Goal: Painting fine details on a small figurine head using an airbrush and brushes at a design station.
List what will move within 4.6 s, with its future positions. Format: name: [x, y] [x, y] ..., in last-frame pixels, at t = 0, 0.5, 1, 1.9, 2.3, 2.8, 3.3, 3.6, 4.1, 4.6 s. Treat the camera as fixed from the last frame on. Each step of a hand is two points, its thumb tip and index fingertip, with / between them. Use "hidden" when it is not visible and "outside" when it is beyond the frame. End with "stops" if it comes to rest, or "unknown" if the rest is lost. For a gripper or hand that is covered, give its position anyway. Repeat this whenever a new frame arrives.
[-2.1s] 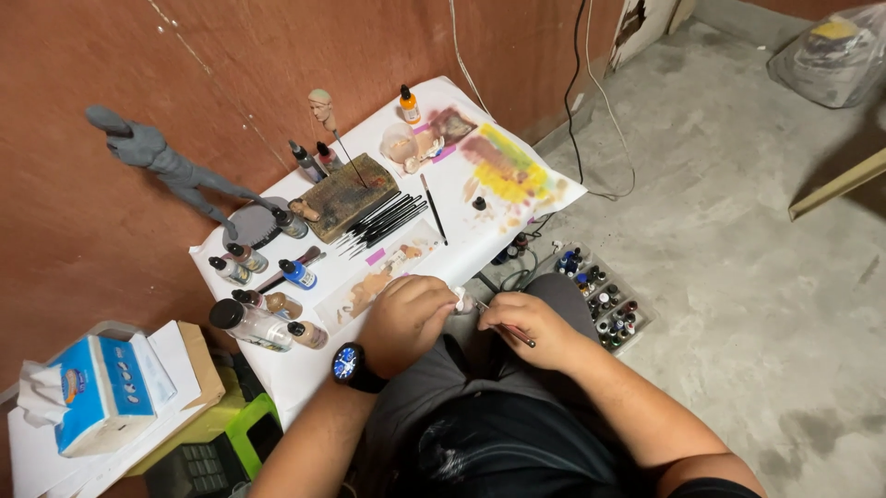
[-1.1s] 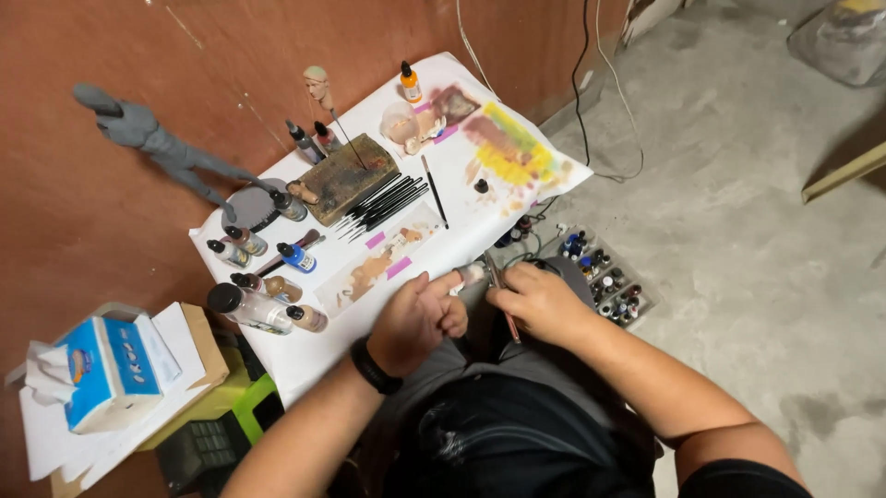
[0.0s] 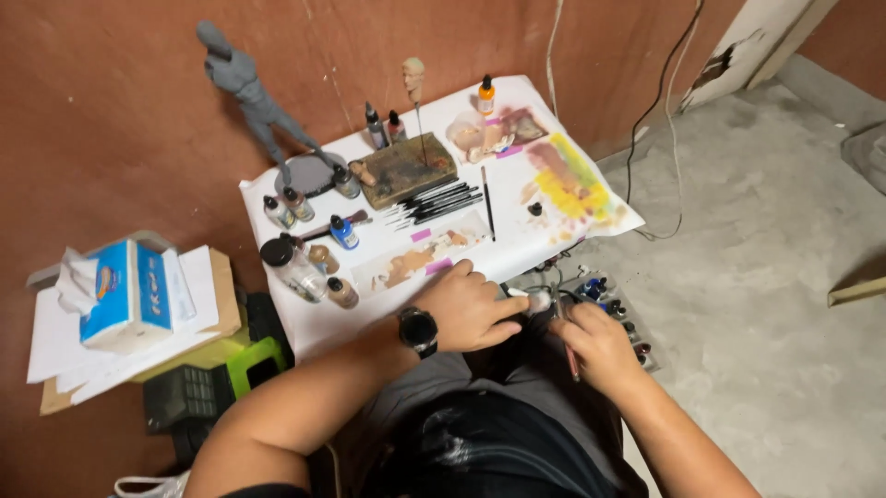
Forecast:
airbrush with red handle: [562, 321] [560, 321] [598, 321] [542, 333] [532, 335] [496, 346] [495, 344] [499, 341] [503, 329] [526, 324]
crumpled white tissue: [536, 300] [532, 306] [507, 153] [513, 178] stops
flesh-tone paint bottle: [343, 293] [343, 293] [343, 293] [345, 296] [405, 380] [440, 364] [458, 362] [462, 358] [466, 348] [465, 346]
black paint bottle cap: [334, 284] [334, 284] [334, 284] [339, 284] [388, 369] [461, 358] [479, 355] [484, 350] [490, 340] [510, 332]
left hand: [519, 326]/[531, 300] [512, 303]/[530, 304] [497, 164]/[501, 142] [361, 298]/[335, 292] [414, 391]/[410, 365] [454, 377]/[448, 347] [468, 374]/[465, 349] [472, 371]/[465, 343] [474, 361]/[468, 334] [471, 356]/[472, 338]
right hand: [558, 332]/[554, 327] [558, 331]/[554, 329] [594, 316]/[581, 309] [531, 337]/[520, 334] [522, 339]/[509, 339] [484, 367]/[480, 350] [478, 359]/[480, 351] [484, 355]/[493, 349] [485, 347]/[487, 337] [505, 340]/[506, 326]

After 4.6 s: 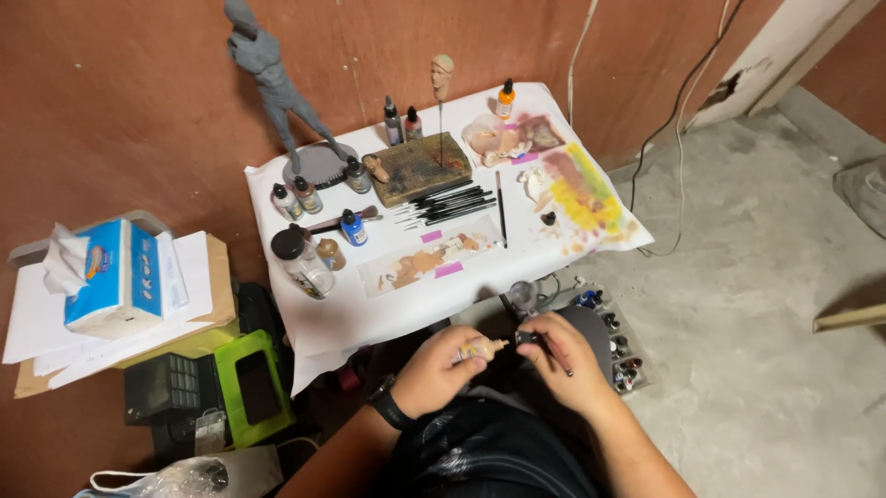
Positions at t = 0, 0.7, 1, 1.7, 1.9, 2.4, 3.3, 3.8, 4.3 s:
airbrush with red handle: [540, 332] [541, 365] [543, 366] [543, 370] [543, 370] [548, 368] [537, 366] [537, 371] [538, 374]
flesh-tone paint bottle: [476, 350] [523, 311] hidden hidden hidden hidden [485, 320] hidden hidden
black paint bottle cap: [525, 339] [519, 365] [521, 365] [521, 366] [521, 366] [526, 365] [514, 361] stops
left hand: [482, 361]/[483, 342] [504, 307]/[526, 304] [514, 307]/[519, 317] [523, 310]/[508, 327] [527, 312]/[509, 324] [523, 305]/[520, 315] [479, 326]/[488, 304] [511, 312]/[505, 305] [511, 313]/[507, 308]
right hand: [519, 347]/[519, 333] [512, 366]/[517, 349] [516, 366]/[519, 349] [517, 369]/[518, 353] [517, 370]/[518, 351] [517, 370]/[521, 350] [506, 364]/[512, 347] [502, 364]/[508, 349] [503, 369]/[510, 354]

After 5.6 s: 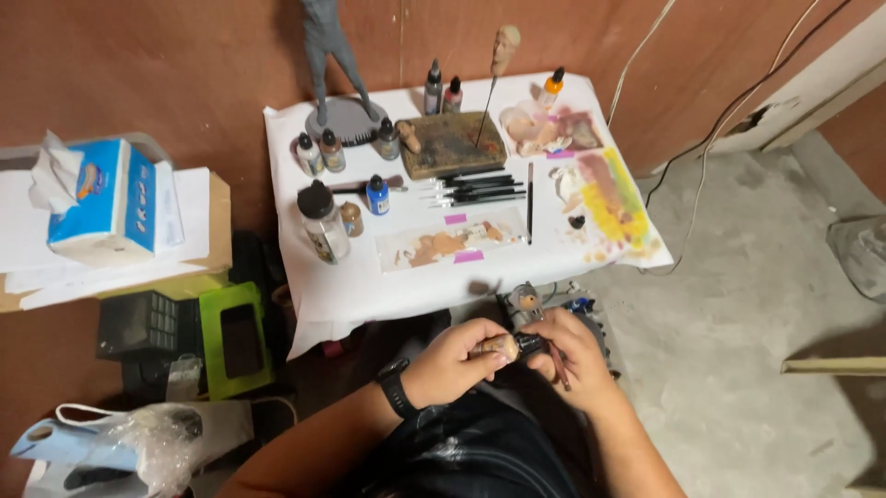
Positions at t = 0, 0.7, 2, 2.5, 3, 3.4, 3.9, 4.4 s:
airbrush with red handle: [543, 338] [530, 335] [544, 346] [564, 348] [586, 362] [585, 361] [609, 362] [584, 372]
flesh-tone paint bottle: [498, 350] [485, 343] [341, 273] stops
black paint bottle cap: [527, 344] [515, 338] [343, 265] stops
figurine head on a stick: [505, 48] [505, 48] [505, 48] [505, 48] [502, 48] [508, 42] [574, 93] [539, 260]
left hand: [506, 359]/[512, 341] [495, 356]/[493, 327] [359, 274]/[343, 253] [389, 306]/[392, 307] [478, 96]/[480, 86] [484, 88]/[492, 94] [515, 149]/[527, 164] [487, 287]/[499, 298]
right hand: [528, 363]/[523, 333] [506, 341]/[516, 336] [530, 354]/[520, 348] [554, 350]/[543, 346] [583, 363]/[563, 363] [576, 361]/[560, 363] [591, 355]/[583, 344] [570, 370]/[561, 360]

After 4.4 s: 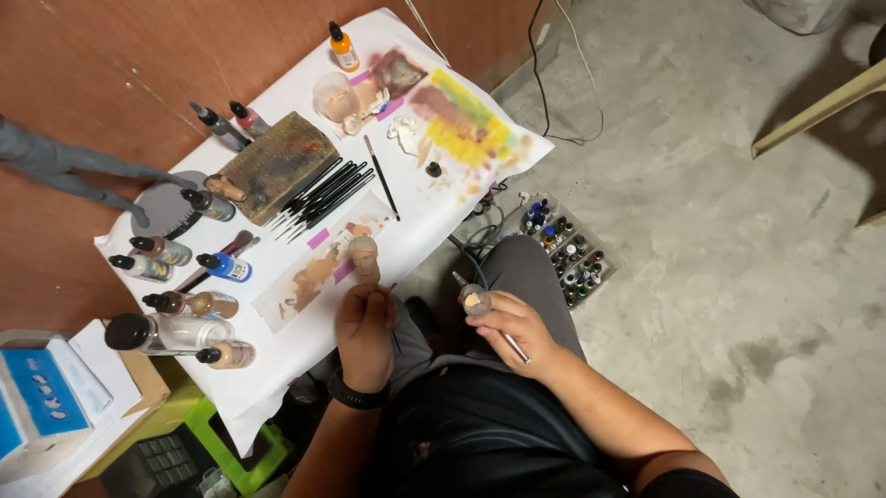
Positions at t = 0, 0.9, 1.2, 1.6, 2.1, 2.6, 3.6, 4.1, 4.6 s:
airbrush with red handle: [491, 320] [552, 263] [547, 279] [502, 292] [486, 291] [469, 288] [465, 289] [490, 276] [460, 301]
figurine head on a stick: [364, 259] [374, 210] [384, 208] [384, 208] [385, 211] [390, 212] [390, 211] [391, 218] [383, 223]
left hand: [372, 290]/[386, 295] [390, 242]/[401, 242] [397, 241]/[407, 242] [398, 240]/[407, 243] [399, 240]/[409, 245] [402, 242]/[408, 243] [404, 243]/[408, 244] [405, 247]/[407, 255] [401, 250]/[405, 262]
right hand: [478, 326]/[466, 321] [536, 263]/[545, 240] [524, 274]/[535, 248] [479, 286]/[489, 266] [465, 279]/[473, 261] [448, 274]/[455, 260] [449, 272]/[451, 259] [465, 268]/[477, 245] [435, 293]/[449, 269]

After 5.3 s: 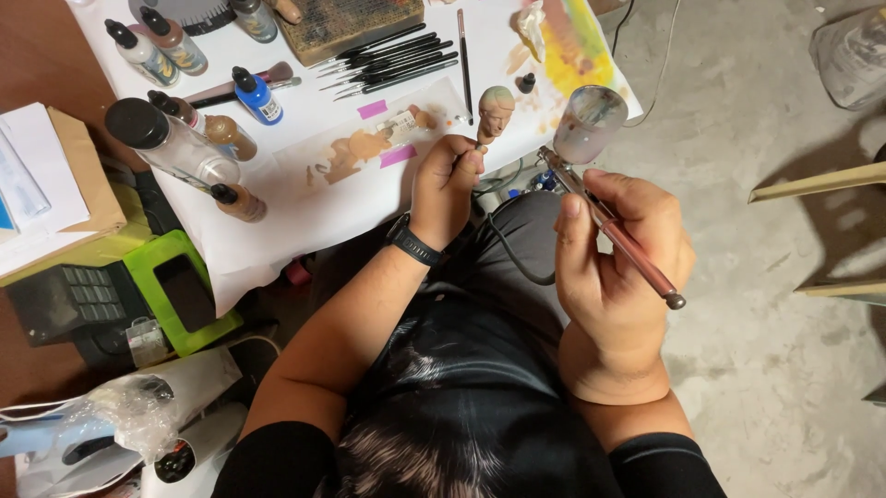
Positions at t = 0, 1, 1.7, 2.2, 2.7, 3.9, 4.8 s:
airbrush with red handle: [602, 219] [594, 221] [604, 211] [598, 208] [588, 212] [607, 197] [587, 198]
right hand: [576, 199]/[601, 181] [568, 203]/[593, 185] [579, 192]/[603, 177] [575, 192]/[600, 176] [562, 196]/[588, 180] [591, 178]/[604, 158] [575, 177]/[584, 162]

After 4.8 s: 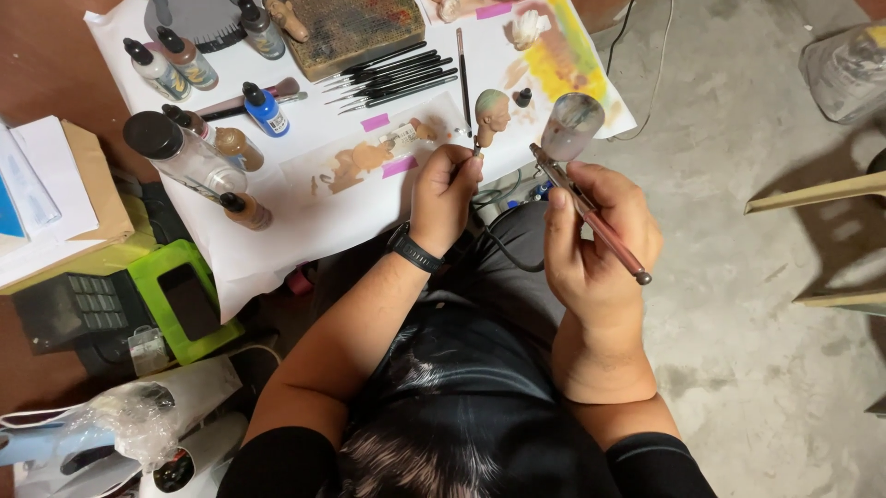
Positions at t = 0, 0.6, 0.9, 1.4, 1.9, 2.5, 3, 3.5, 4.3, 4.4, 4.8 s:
airbrush with red handle: [583, 206] [571, 203] [572, 202] [572, 203] [571, 202] [572, 203] [587, 201] [574, 207] [562, 205] stops
right hand: [571, 186]/[579, 172] [555, 186]/[566, 175] [561, 183]/[571, 172] [562, 186]/[573, 175] [560, 184]/[572, 176] [562, 185]/[573, 176] [571, 188]/[587, 167] [562, 188]/[571, 174] [544, 188]/[556, 178] stops

